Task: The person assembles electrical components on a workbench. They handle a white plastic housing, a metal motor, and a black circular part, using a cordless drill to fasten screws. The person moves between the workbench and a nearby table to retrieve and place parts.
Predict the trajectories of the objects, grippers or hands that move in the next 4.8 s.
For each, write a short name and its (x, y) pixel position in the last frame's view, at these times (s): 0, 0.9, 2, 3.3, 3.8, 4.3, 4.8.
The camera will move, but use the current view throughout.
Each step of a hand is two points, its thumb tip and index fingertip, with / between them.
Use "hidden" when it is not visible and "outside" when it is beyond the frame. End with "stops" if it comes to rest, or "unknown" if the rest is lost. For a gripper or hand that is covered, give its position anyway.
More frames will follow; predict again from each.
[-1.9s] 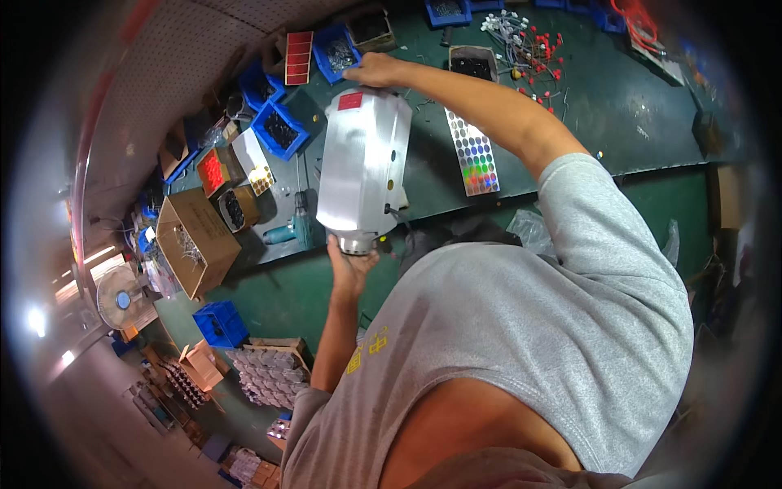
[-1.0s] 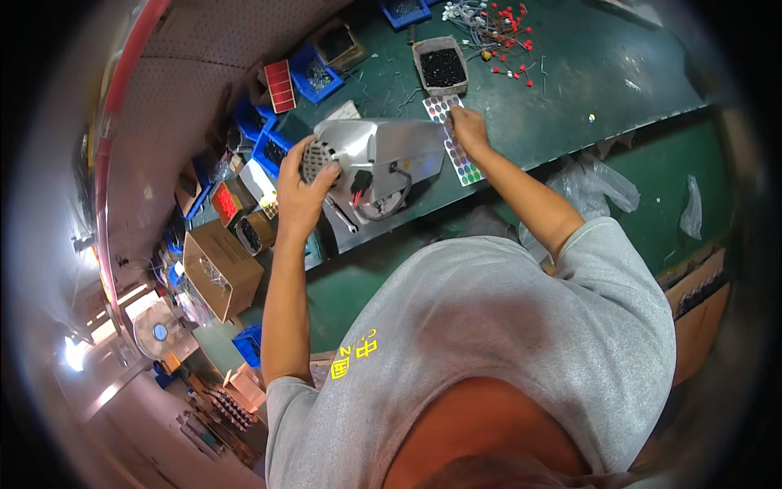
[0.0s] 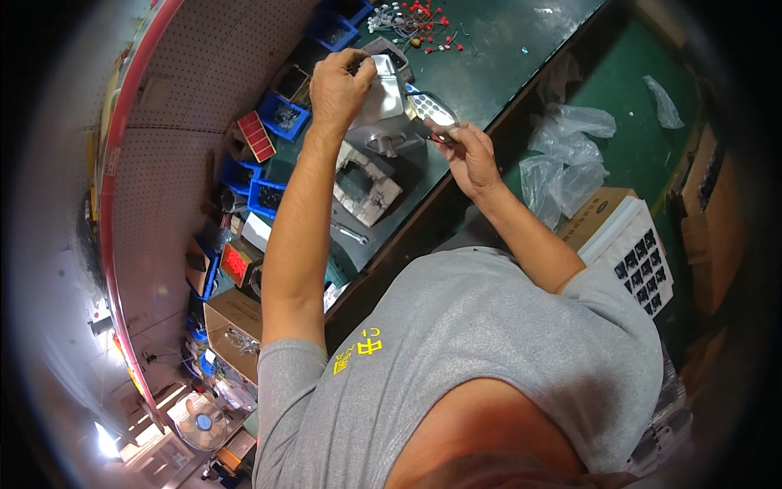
silver heater housing unit: (378, 104) (382, 107) (402, 110) (347, 389) (342, 428) (375, 464) outside
left hand: (370, 63)/(367, 59) (371, 63)/(366, 59) (371, 108)/(340, 95) (367, 442)/(361, 435) (375, 463)/(371, 459) (418, 480)/(414, 478) outside
right hand: (453, 130)/(447, 126) (388, 160)/(384, 171) (430, 104)/(423, 111) (290, 324)/(299, 324) (296, 395)/(298, 394) (332, 453)/(334, 452) (362, 485)/(364, 485)

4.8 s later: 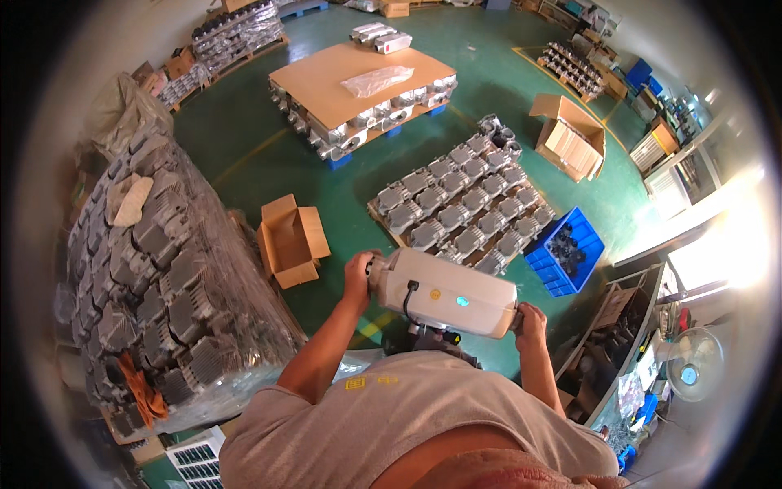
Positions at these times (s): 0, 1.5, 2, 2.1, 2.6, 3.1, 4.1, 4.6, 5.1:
silver heater housing unit: (445, 295) (365, 68) (406, 53) (416, 47) (436, 27) (430, 36) (436, 55) (439, 61) (413, 47)
left hand: (368, 256)/(378, 253) (345, 42)/(350, 41) (397, 29)/(403, 28) (409, 27)/(414, 25) (429, 36)/(434, 29) (430, 46)/(428, 41) (419, 74)/(414, 83) (415, 84)/(420, 90) (388, 61)/(391, 65)
right hand: (522, 304)/(519, 303) (415, 117)/(399, 126) (436, 103)/(420, 105) (442, 94)/(427, 95) (458, 56)/(457, 59) (434, 44)/(434, 48) (452, 49)/(454, 56) (455, 54)/(456, 60) (426, 46)/(425, 51)

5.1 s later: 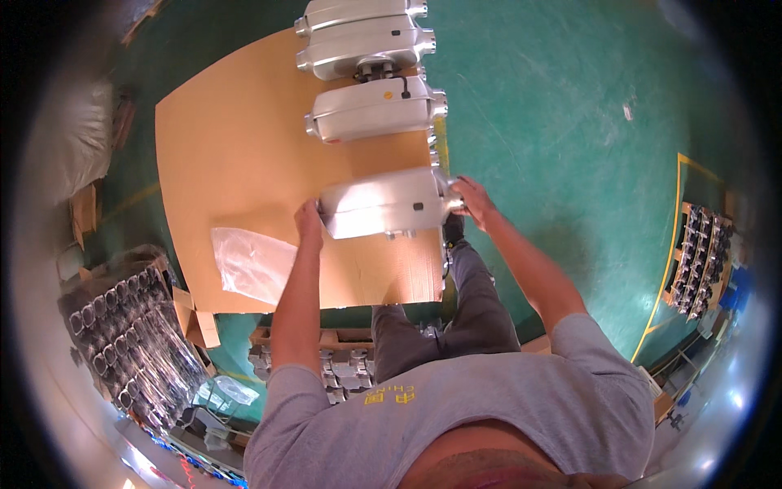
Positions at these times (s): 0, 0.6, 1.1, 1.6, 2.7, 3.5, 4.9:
silver heater housing unit: (385, 203) (379, 162) (381, 164) (379, 165) (380, 160) (380, 160) hidden
left hand: (312, 200)/(321, 206) (312, 163)/(312, 161) (309, 160)/(318, 163) (305, 160)/(319, 164) (344, 253)/(338, 247) (359, 392)/(362, 392) (290, 405)/(294, 404)
right hand: (454, 184)/(451, 180) (444, 146)/(438, 149) (464, 135)/(449, 142) (458, 134)/(442, 144) (495, 256)/(500, 266) (473, 256)/(472, 253) (231, 290)/(235, 289)

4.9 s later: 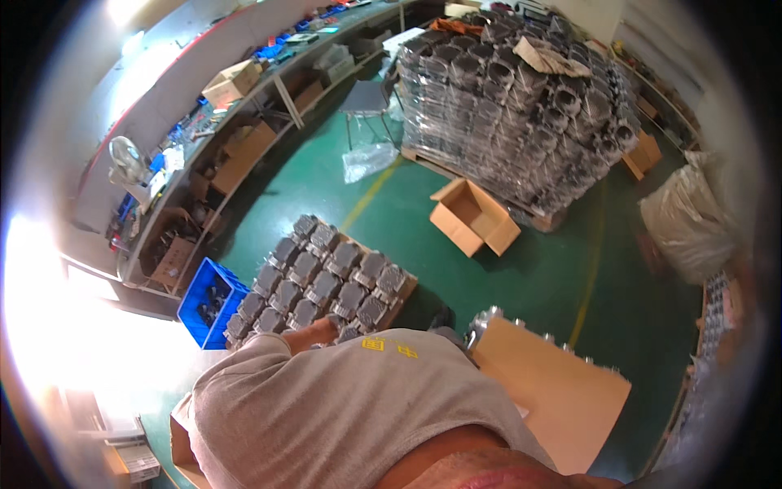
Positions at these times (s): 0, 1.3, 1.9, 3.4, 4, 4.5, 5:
cardboard box of metal parts: (232, 83) (232, 83) (232, 83) (232, 83) (238, 84) (240, 72) (270, 54)
left hand: (339, 333)/(336, 331) (354, 244)/(354, 247) (313, 189)/(314, 194) (253, 139)/(253, 144) (236, 110)/(238, 112) (228, 108)/(236, 111) (253, 86)/(258, 92)
right hand: (483, 398)/(481, 402) (474, 205)/(473, 207) (422, 151)/(423, 154) (291, 79)/(294, 82) (248, 87)/(257, 89) (256, 76)/(259, 77) (289, 66)/(290, 68)

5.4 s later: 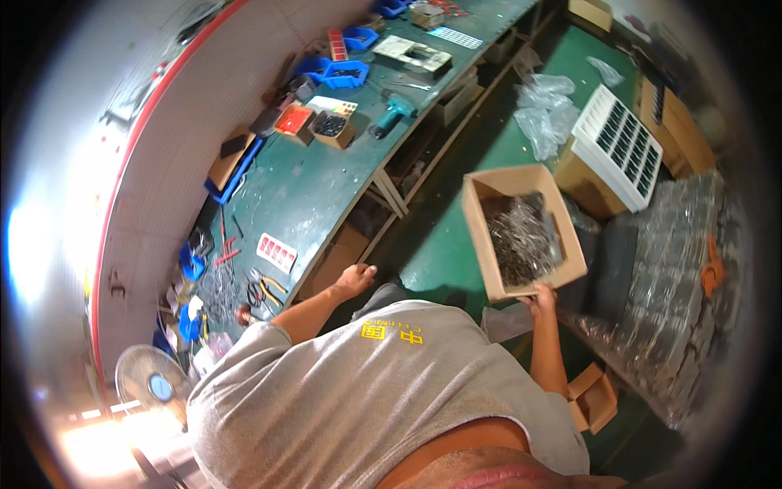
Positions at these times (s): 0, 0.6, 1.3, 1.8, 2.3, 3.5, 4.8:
cardboard box of metal parts: (523, 232) (557, 270) (538, 197) hidden hidden hidden hidden
small brown box of black parts: (332, 128) (332, 128) (333, 129) (336, 132) (333, 132) (277, 193) (274, 151)
left hand: (376, 270)/(371, 277) (351, 222)/(344, 218) (353, 161)/(351, 164) (341, 147)/(344, 158) (335, 152)/(340, 162) (285, 214)/(292, 220) (254, 244)/(253, 250)
right hand: (535, 283)/(536, 279) (555, 317)/(556, 317) (475, 169)/(476, 168) (430, 136)/(429, 138) (358, 105)/(356, 107) (301, 165)/(300, 164) (306, 134)/(318, 132)

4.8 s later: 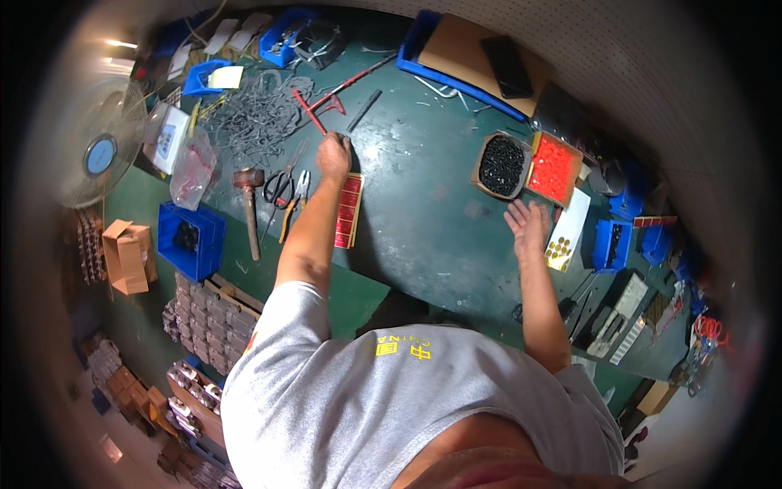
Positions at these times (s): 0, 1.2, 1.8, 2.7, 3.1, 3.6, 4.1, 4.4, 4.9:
white sheet of gold stickers: (568, 230) (568, 232) (563, 271) (598, 330) (630, 355) (621, 329) (608, 338) (611, 334) (616, 338)
sheet of multicolored round stickers: (628, 340) (628, 340) (628, 340) (620, 336) (637, 345) (630, 317) (618, 328) stops
pale square box of black screws: (659, 308) (659, 308) (659, 308) (659, 308) (659, 308) (659, 308) (658, 290) (672, 283) (672, 283)
left hand: (350, 139)/(341, 140) (437, 223)/(432, 220) (538, 273)/(541, 269) (585, 332)/(583, 327) (616, 349)/(614, 345) (613, 331)/(612, 323) (602, 342)/(600, 334) (604, 339)/(602, 330) (606, 342)/(605, 336)
right hand: (532, 204)/(537, 203) (549, 251)/(560, 252) (565, 315)/(568, 310) (602, 354)/(599, 353) (604, 366)/(599, 364) (644, 335)/(637, 327) (650, 299)/(650, 292) (664, 303)/(662, 301) (653, 309)/(661, 314)

